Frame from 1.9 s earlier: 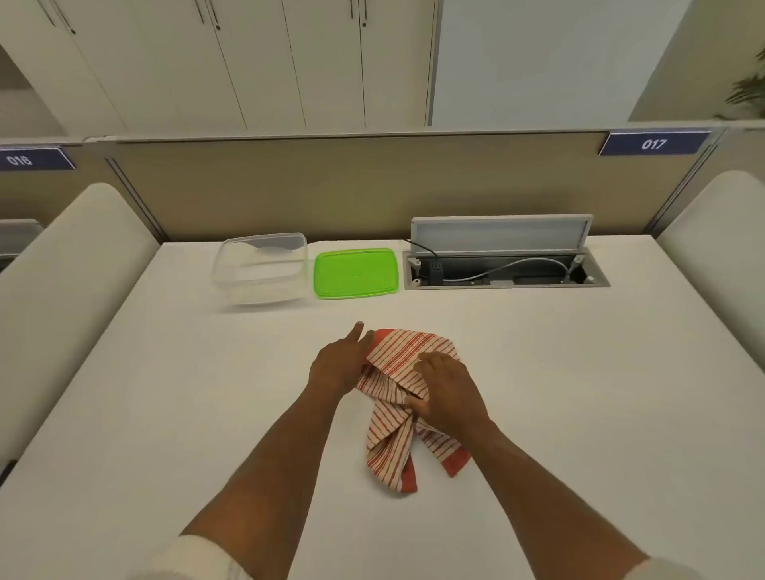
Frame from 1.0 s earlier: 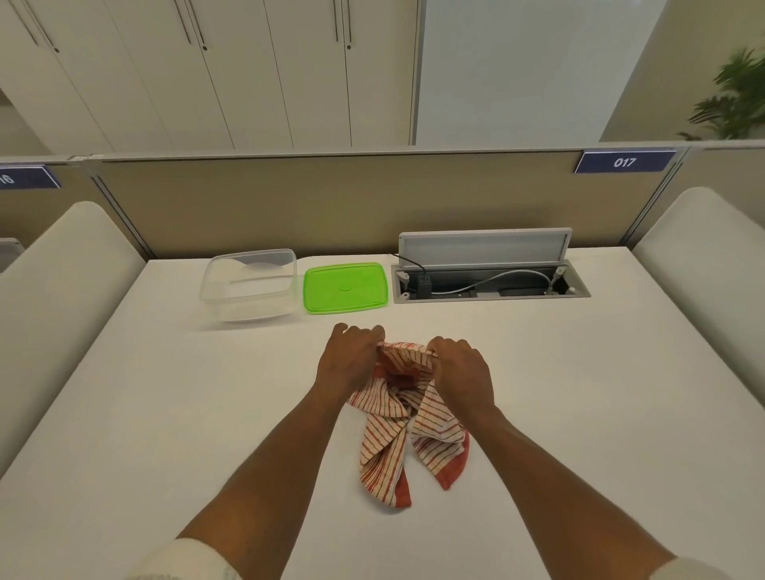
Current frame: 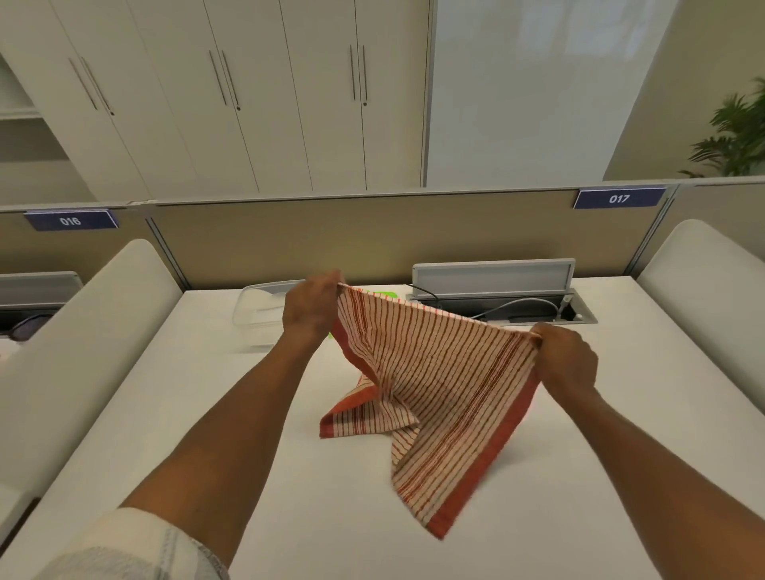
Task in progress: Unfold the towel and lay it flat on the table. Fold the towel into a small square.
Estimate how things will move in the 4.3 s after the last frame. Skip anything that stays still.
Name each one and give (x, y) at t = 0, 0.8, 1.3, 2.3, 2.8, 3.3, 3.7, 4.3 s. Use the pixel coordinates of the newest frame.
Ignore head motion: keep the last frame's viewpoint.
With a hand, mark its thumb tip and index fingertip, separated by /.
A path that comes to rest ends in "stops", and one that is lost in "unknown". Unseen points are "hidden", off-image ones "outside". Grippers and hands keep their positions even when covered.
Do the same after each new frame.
red and white striped towel: (433, 389) (432, 302) (440, 443) (434, 416) (433, 417) (432, 417) (449, 417) (435, 416)
left hand: (335, 279)/(334, 289) (285, 265)/(294, 259) (305, 445)/(306, 444) (332, 369)/(331, 369) (336, 371)/(335, 372) (333, 367)/(330, 368) (346, 372)/(335, 373) (338, 375)/(333, 379)
right hand: (542, 329)/(532, 345) (607, 287)/(600, 283) (602, 486)/(595, 489) (534, 365)/(537, 376) (532, 366)/(535, 375) (532, 364)/(535, 364) (400, 406)/(402, 390) (331, 472)/(332, 448)

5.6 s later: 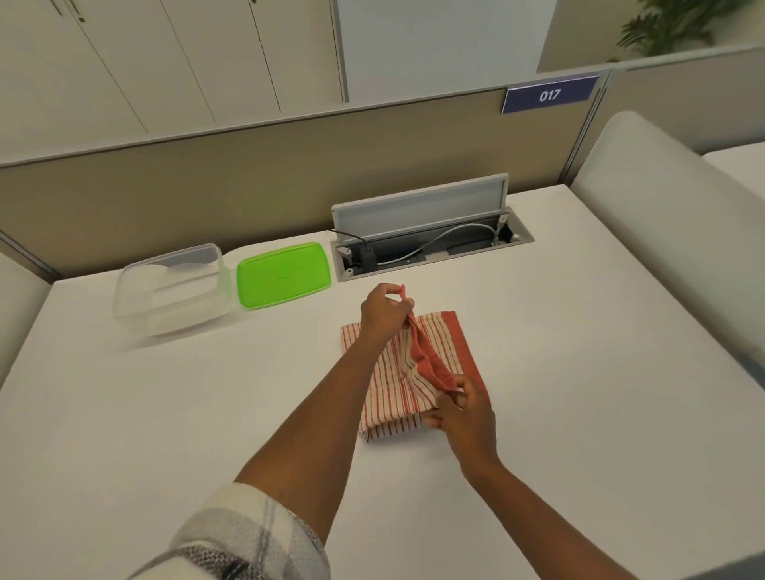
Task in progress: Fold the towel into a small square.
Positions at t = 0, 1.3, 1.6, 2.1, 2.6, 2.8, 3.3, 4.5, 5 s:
red and white striped towel: (412, 368) (420, 370) (418, 372) (417, 369) (413, 360) (410, 349) (407, 339) stops
left hand: (412, 300)/(402, 293) (394, 407)/(393, 393) (386, 447)/(385, 416) (373, 420)/(374, 413) (364, 390)/(364, 386) (356, 358)/(357, 356) (346, 321)/(349, 322) (393, 355)/(389, 326) (394, 360)/(377, 328)
right hand: (443, 388)/(443, 382) (475, 433)/(466, 399) (480, 425)/(469, 402) (478, 424)/(472, 404) (480, 384)/(473, 378) (467, 344)/(465, 335) (445, 299)/(448, 296) (411, 355)/(406, 328) (421, 351)/(424, 324)

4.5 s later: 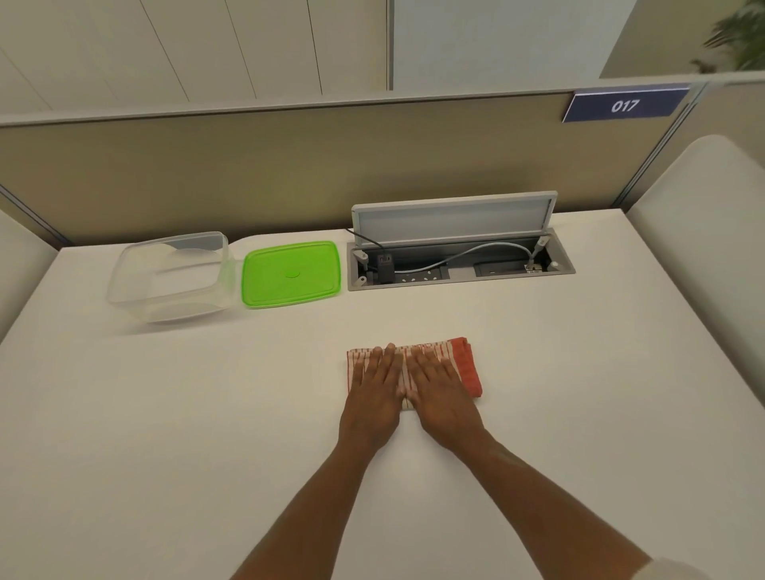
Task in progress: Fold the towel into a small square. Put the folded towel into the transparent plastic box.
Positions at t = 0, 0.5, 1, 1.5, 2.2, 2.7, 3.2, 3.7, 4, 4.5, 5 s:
red and white striped towel: (409, 371) (408, 375) (417, 378) (418, 382) (407, 393) (326, 390) (191, 350) (98, 259) (111, 252) (133, 269) (133, 271)
left hand: (396, 388)/(396, 353) (396, 394)/(383, 354) (375, 382)/(350, 347) (365, 380)/(343, 380) (352, 388)/(346, 384) (287, 388)/(274, 386) (173, 349)/(161, 344) (94, 257)/(81, 254) (112, 252)/(100, 250) (127, 267)/(115, 261) (133, 278)/(116, 255)
right hand: (415, 390)/(414, 358) (427, 389)/(435, 356) (457, 373)/(466, 348) (466, 375)/(479, 369) (454, 387)/(459, 390) (387, 380)/(390, 374) (280, 339)/(282, 338) (193, 248)/(207, 254) (194, 243)/(202, 247) (210, 258)/(219, 252) (205, 260)/(217, 244)

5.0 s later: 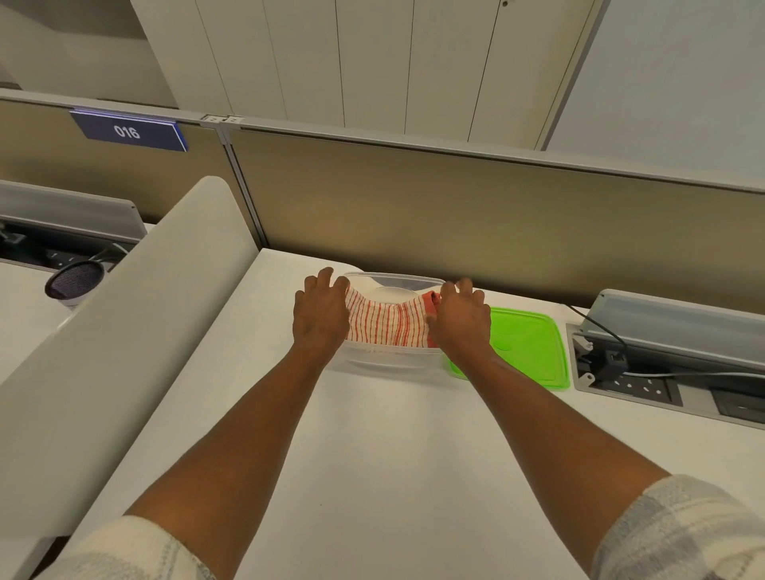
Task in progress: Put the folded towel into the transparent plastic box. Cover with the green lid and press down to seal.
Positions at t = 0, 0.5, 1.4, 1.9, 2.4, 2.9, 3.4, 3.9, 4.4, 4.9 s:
green plastic lid: (516, 346) (516, 346) (516, 346) (507, 346) (506, 349) (528, 337) (542, 343) (461, 309) (400, 313) (393, 310)
left hand: (358, 315)/(345, 284) (356, 320)/(347, 300) (471, 341)/(476, 337) (482, 380)/(497, 364) (471, 400)/(485, 395) (493, 375)/(510, 376) (500, 329)/(517, 321) (402, 327)/(381, 283) (355, 318)/(328, 283) (357, 308)/(326, 287)
right hand: (432, 314)/(445, 297) (439, 323)/(442, 312) (521, 347)/(527, 326) (562, 383)/(561, 354) (576, 403)/(571, 376) (607, 396)/(595, 361) (620, 364)/(628, 371) (548, 328)/(546, 321) (452, 326)/(457, 303) (434, 318)/(449, 309)

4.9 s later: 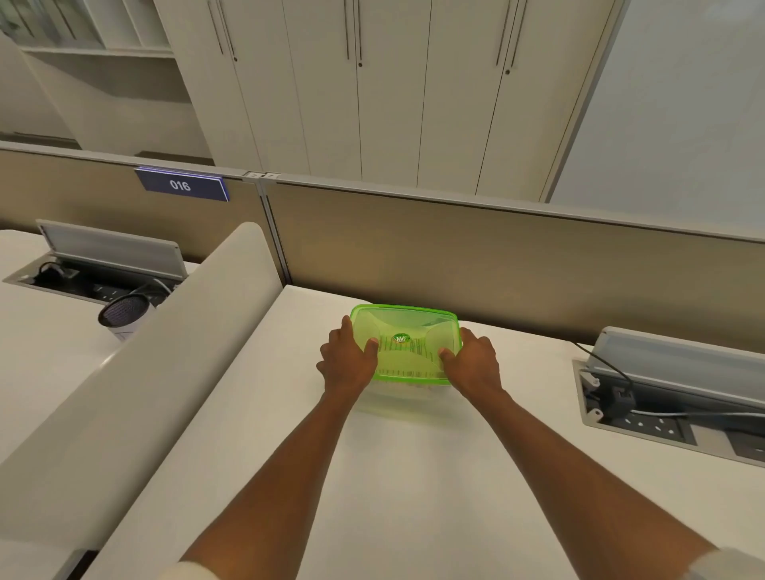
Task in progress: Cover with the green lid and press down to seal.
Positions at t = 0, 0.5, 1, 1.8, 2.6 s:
left hand: (373, 340)/(345, 320) (375, 339)/(351, 318) (374, 334)/(354, 315) (369, 341)/(354, 312) (400, 338)/(391, 311)
right hand: (444, 351)/(457, 342) (443, 355)/(461, 334) (445, 350)/(462, 327) (448, 351)/(464, 327) (417, 343)/(437, 318)

